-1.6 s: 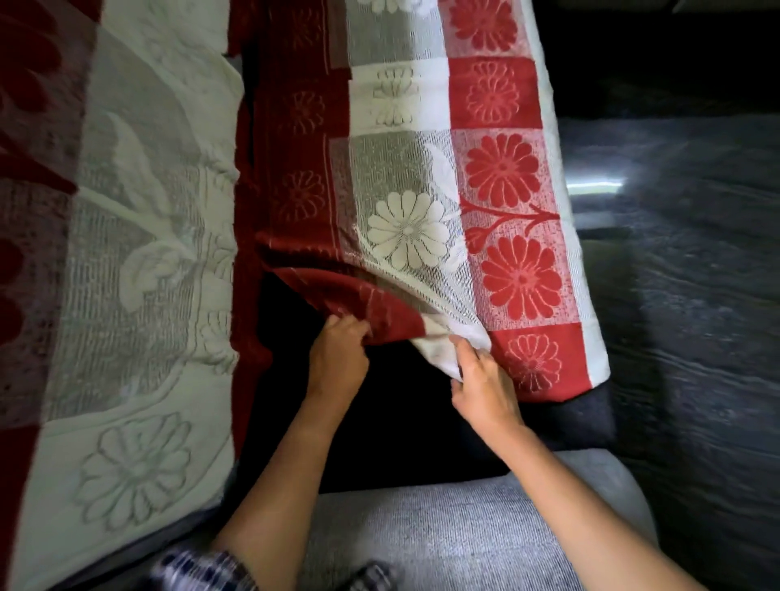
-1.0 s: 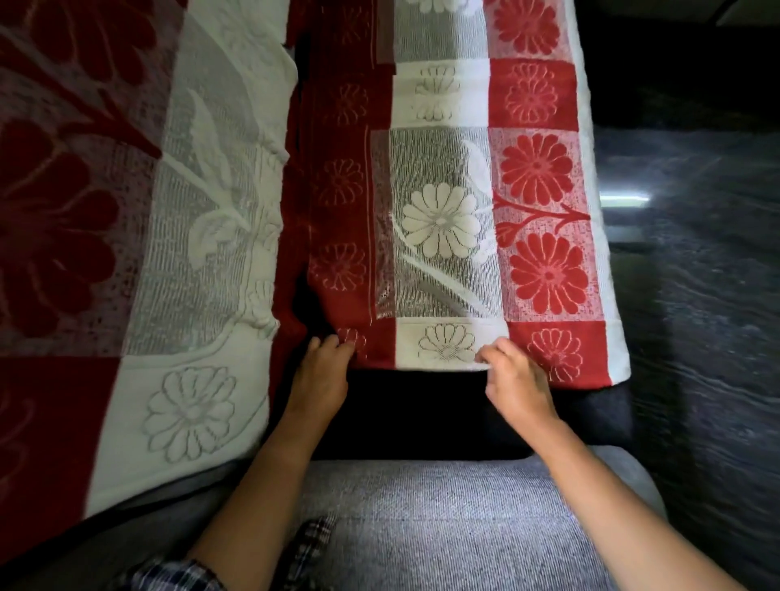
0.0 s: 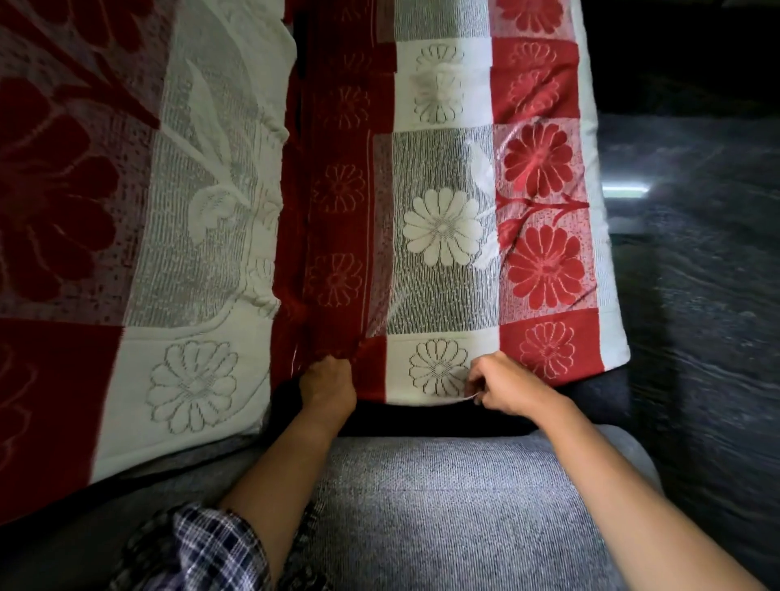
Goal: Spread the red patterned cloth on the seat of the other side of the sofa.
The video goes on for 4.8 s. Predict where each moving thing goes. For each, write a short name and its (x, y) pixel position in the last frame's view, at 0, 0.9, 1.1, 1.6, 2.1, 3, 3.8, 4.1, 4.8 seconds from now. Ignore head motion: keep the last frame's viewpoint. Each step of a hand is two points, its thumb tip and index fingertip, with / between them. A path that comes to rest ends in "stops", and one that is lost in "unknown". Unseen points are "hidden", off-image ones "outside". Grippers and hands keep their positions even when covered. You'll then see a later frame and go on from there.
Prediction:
red and white floral seat cloth: (448, 191) (485, 206) (495, 212) (528, 212) (516, 214) (464, 209) (450, 207) (461, 208) (504, 206)
left hand: (328, 376)/(335, 371) (529, 392)/(530, 357) (563, 397)/(558, 354) (574, 396)/(576, 396) (563, 412)/(561, 396) (351, 402)/(352, 388) (358, 393)/(357, 386) (383, 381)/(380, 379) (535, 371)/(526, 355)
right hand: (481, 395)/(465, 380) (579, 361)/(585, 354) (621, 357)/(626, 362) (631, 382)/(657, 384) (632, 395)/(633, 383) (449, 378)/(430, 372) (431, 407)/(422, 395) (478, 376)/(454, 347) (604, 390)/(586, 372)

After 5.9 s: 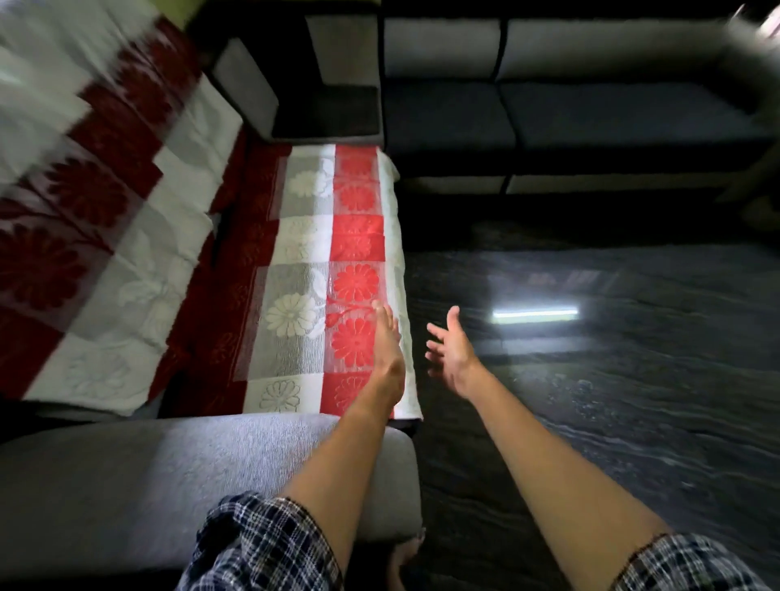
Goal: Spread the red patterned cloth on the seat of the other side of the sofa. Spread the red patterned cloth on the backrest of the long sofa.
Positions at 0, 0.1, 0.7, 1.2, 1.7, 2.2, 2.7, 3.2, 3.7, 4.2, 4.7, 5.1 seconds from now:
left hand: (382, 300)/(389, 299) (409, 273)/(416, 269) outside outside outside outside outside outside outside outside outside outside
right hand: (461, 304)/(432, 321) (505, 272)/(466, 287) outside outside outside outside outside outside outside outside outside outside

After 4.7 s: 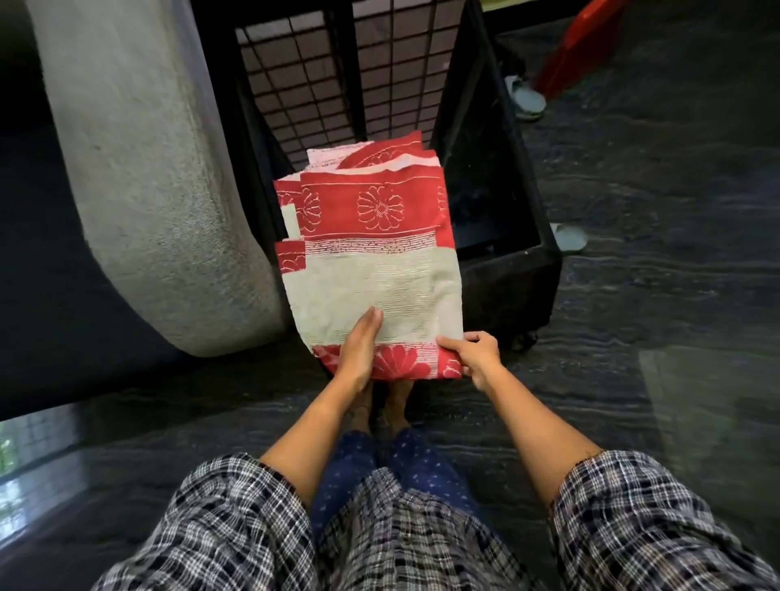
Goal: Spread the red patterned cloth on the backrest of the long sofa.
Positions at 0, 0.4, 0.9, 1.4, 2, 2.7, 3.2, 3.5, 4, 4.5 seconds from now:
red and white striped floral backrest cloth: (375, 274) (365, 257) (291, 260) outside outside outside hidden outside outside hidden
left hand: (381, 310)/(376, 307) (380, 323)/(376, 289) (198, 272)/(193, 243) unknown
right hand: (432, 339)/(456, 338) (426, 291)/(417, 289) (255, 254)/(267, 225) unknown

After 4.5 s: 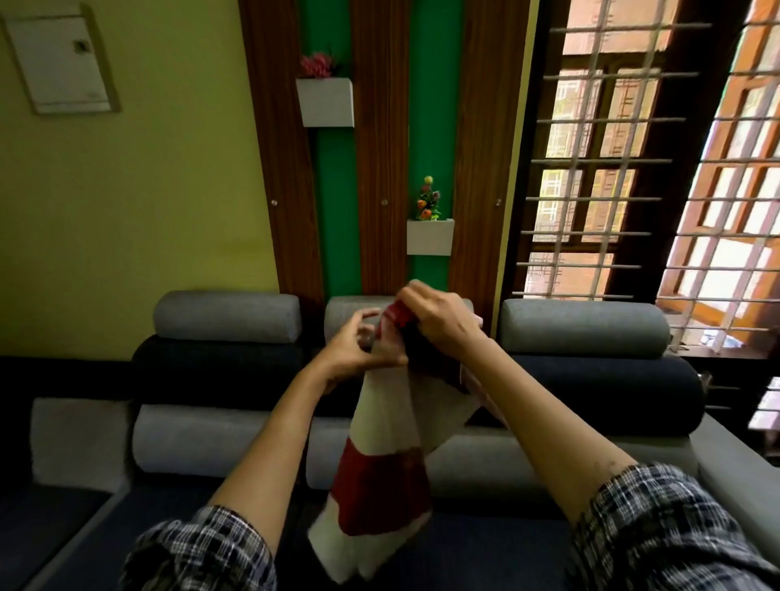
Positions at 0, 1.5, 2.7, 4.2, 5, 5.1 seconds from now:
red and white striped floral backrest cloth: (390, 439) (466, 422) (506, 412) (347, 420) (92, 420) (63, 415)
left hand: (400, 356)/(387, 317) (469, 291)/(478, 286) (487, 333)/(480, 330) (207, 348)/(219, 342) outside outside
right hand: (402, 309)/(398, 297) (475, 293)/(471, 286) (523, 248)/(515, 263) (366, 289)/(371, 305) (159, 292)/(161, 294) (155, 300)/(154, 298)

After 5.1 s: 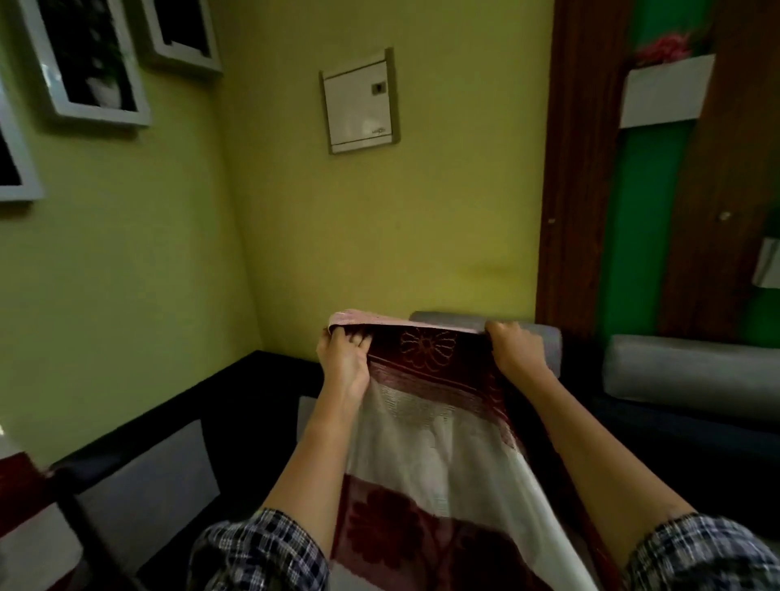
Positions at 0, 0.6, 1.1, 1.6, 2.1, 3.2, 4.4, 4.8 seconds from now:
red and white striped floral backrest cloth: (433, 457) (422, 471) (426, 473) (449, 459) (472, 450) (491, 410) (495, 413) (499, 410)
left hand: (347, 334)/(352, 318) (295, 304)/(293, 296) (257, 326)/(263, 320) (302, 315)/(303, 310) (348, 306)/(347, 303) (404, 301)/(399, 300) (470, 310)/(460, 323) (467, 315)/(466, 313)
right hand: (504, 336)/(495, 333) (470, 450)/(480, 450) (478, 356)/(483, 356) (501, 316)/(505, 315) (525, 312)/(524, 311) (531, 314)/(532, 312) (497, 313)/(505, 318) (484, 317)/(495, 321)

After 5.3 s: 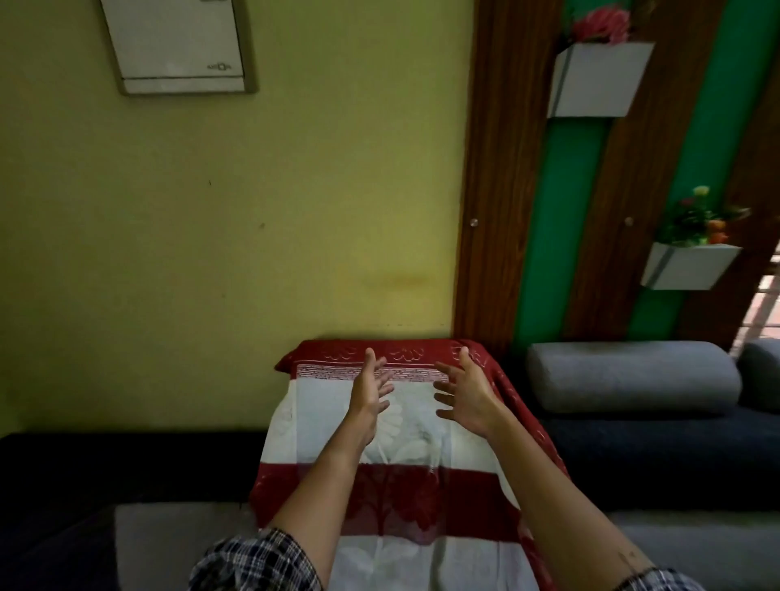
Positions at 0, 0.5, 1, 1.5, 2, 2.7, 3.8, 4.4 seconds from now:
red and white striped floral backrest cloth: (408, 475) (408, 475) (408, 475) (408, 475) (408, 475) (405, 512) (468, 497) (547, 507)
left hand: (373, 352)/(390, 361) (479, 475)/(496, 471) (736, 569)/(706, 547) (778, 568)/(739, 555) (635, 481)/(620, 488) (566, 482)/(553, 488) (687, 431)/(681, 421) outside
right hand: (463, 350)/(436, 367) (636, 481)/(576, 481) outside outside (708, 463)/(666, 484) (623, 456)/(609, 479) (708, 429)/(703, 429) outside

